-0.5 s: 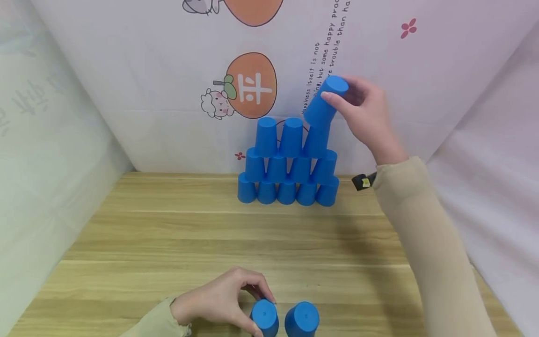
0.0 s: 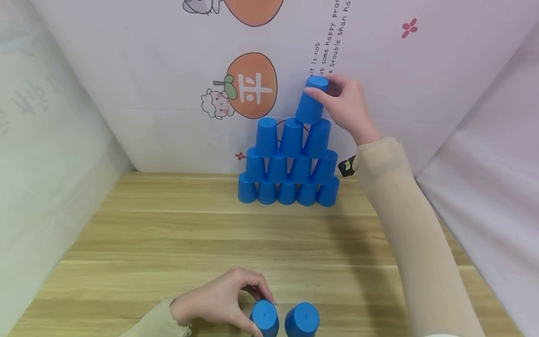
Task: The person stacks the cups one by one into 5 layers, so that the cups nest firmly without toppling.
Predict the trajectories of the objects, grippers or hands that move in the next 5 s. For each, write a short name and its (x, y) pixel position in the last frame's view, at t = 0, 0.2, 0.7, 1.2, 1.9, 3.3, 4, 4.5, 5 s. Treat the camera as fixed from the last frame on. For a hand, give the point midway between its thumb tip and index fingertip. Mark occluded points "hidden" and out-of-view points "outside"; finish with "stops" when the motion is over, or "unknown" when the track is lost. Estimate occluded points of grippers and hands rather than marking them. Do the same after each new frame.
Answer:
blue plastic cup: (264, 319) (265, 320) (265, 320) (265, 295) (266, 183) (275, 98) (277, 102) stops
blue plastic cup: (302, 320) (302, 320) (302, 320) (302, 320) (302, 320) (302, 320) (302, 320) (302, 319) (303, 276)
left hand: (274, 316) (274, 316) (275, 317) (274, 291) (269, 176) (281, 85) (282, 88) (284, 89) (284, 105)
right hand: (318, 83) (315, 83) (313, 86) (316, 90) (323, 96) (300, 276) (300, 316) (303, 322) (307, 277)

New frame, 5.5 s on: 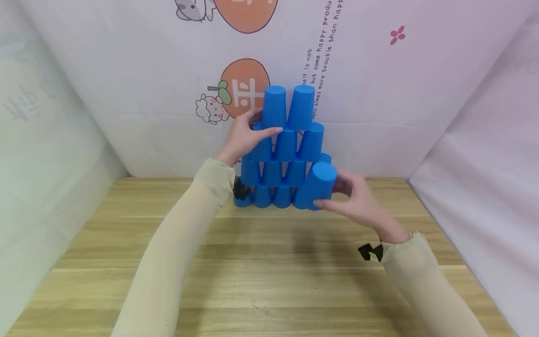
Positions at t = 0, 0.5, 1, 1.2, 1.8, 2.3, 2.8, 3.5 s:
blue plastic cup: (318, 185) (327, 86) (299, 57) (292, 61) (292, 66) stops
right hand: (322, 187) (329, 87) (307, 58) (301, 63) (303, 67) (303, 70) (303, 73) (302, 74)

